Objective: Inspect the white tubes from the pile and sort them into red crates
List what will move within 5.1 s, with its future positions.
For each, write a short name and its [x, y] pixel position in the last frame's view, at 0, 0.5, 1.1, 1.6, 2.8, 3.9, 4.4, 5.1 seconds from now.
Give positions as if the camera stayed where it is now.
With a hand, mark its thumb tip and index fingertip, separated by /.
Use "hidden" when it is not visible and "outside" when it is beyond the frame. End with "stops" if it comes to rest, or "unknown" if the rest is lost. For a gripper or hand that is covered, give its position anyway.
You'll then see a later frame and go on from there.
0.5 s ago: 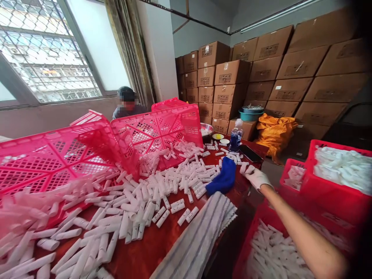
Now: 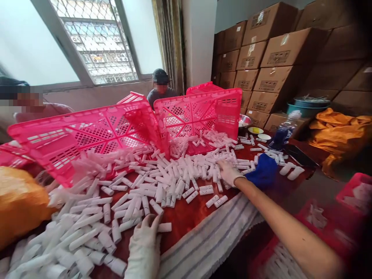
white tube: [163, 228] [164, 228] [166, 228] [178, 232] [193, 234] [207, 245] hidden hidden
short white printed tube: hidden [209, 192] [196, 211] [190, 209] hidden hidden hidden hidden
short white printed tube: [221, 201] [221, 201] [221, 201] [221, 201] [221, 201] [221, 201] [221, 201] [195, 216]
left hand: [153, 235]/[162, 216] [161, 231]/[163, 227] [163, 227]/[161, 223] [179, 239]/[179, 233] [191, 244]/[187, 228] [208, 251]/[207, 232] unknown
right hand: [221, 171]/[214, 164] [209, 192]/[204, 191] [194, 204]/[195, 196] [184, 207]/[191, 208] [200, 223]/[199, 219] [211, 239]/[209, 230] unknown

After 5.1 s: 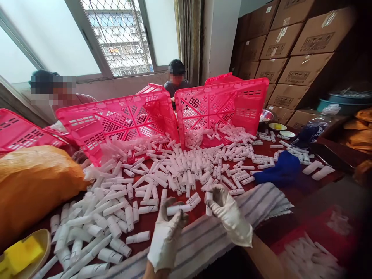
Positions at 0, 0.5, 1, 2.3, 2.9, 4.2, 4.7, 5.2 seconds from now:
white tube: [178, 209] [200, 214] [200, 218] hidden hidden hidden hidden hidden
white tube: hidden hidden hidden hidden [191, 211] [209, 223] hidden hidden
short white printed tube: hidden hidden [237, 193] [232, 193] [205, 207] hidden hidden hidden
left hand: [181, 206]/[175, 200] [196, 227]/[191, 215] [201, 222]/[196, 215] [155, 219]/[159, 216] [192, 212]/[187, 208] [212, 235]/[205, 218] [167, 195]/[164, 188] [173, 208]/[181, 197]
right hand: [205, 197]/[207, 192] [207, 197]/[209, 199] [206, 202]/[207, 209] [235, 191]/[230, 193] [205, 203]/[206, 203] [213, 212]/[214, 209] [239, 198]/[230, 190] [215, 188]/[215, 183]

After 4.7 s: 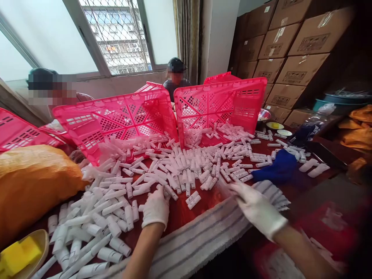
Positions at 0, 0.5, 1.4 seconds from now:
white tube: hidden [181, 206] [204, 214]
short white printed tube: hidden [216, 186] [215, 196]
left hand: [166, 193]/[163, 186] [173, 206]/[180, 195] [199, 224]/[196, 212]
right hand: [237, 195]/[229, 187] [214, 186]/[214, 181] [211, 194]/[207, 197]

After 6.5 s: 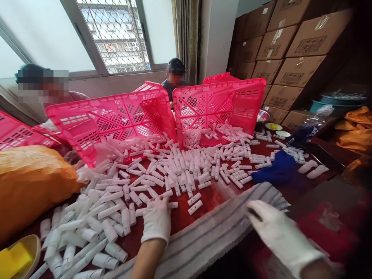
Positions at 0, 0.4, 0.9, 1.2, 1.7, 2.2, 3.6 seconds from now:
white tube: [171, 205] [179, 209] [199, 216] [200, 216] [200, 216] hidden hidden
short white printed tube: [194, 199] [193, 194] [210, 202] hidden hidden hidden hidden
white tube: [146, 211] [146, 211] [146, 211] [146, 211] [146, 211] [150, 209] [199, 220]
short white printed tube: [195, 207] [195, 207] [195, 207] [195, 207] [195, 207] [195, 207] [210, 210]
left hand: [171, 204]/[174, 202] [182, 210]/[182, 205] [199, 225]/[198, 215] [201, 223]/[199, 214] [199, 222]/[199, 209] [151, 212]/[158, 206] [201, 227]/[201, 219]
right hand: [231, 205]/[229, 204] [193, 198]/[193, 193] [203, 189]/[208, 198] [208, 197]/[198, 197] [201, 201]/[203, 209] [254, 213]/[253, 213] [202, 205]/[206, 212]

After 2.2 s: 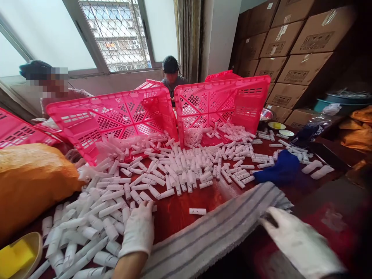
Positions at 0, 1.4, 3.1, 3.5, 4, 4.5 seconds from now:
white tube: [151, 208] [201, 221] hidden hidden hidden hidden
short white printed tube: [198, 211] [212, 211] hidden hidden hidden hidden
white tube: hidden [166, 194] hidden [184, 207] [200, 208] [205, 216]
short white printed tube: [206, 184] [206, 184] [206, 184] [205, 183] [208, 195] hidden
left hand: [152, 212]/[158, 205] [202, 227]/[202, 219] [174, 197]/[174, 184] [184, 204]/[179, 205] [197, 211]/[200, 218] [194, 214]/[203, 232]
right hand: [256, 214]/[255, 214] [203, 205]/[208, 213] [249, 206]/[246, 204] [204, 188]/[200, 184] [204, 193]/[208, 193] [208, 200]/[209, 206]

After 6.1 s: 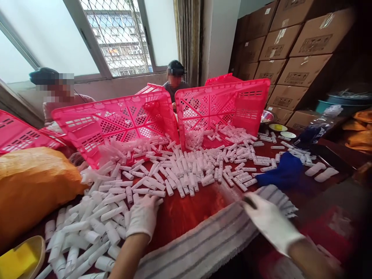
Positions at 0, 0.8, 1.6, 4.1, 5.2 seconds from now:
white tube: hidden [194, 216] [203, 226] hidden hidden
white tube: hidden [156, 209] [156, 209] [207, 215] [209, 223]
left hand: [157, 202]/[160, 200] [198, 218]/[197, 215] [209, 230]/[209, 229] [201, 220]/[205, 239] [210, 229]/[206, 234]
right hand: [228, 193]/[226, 190] [205, 200]/[202, 198] [196, 206]/[206, 219] [213, 199]/[212, 203] [210, 204]/[213, 210]

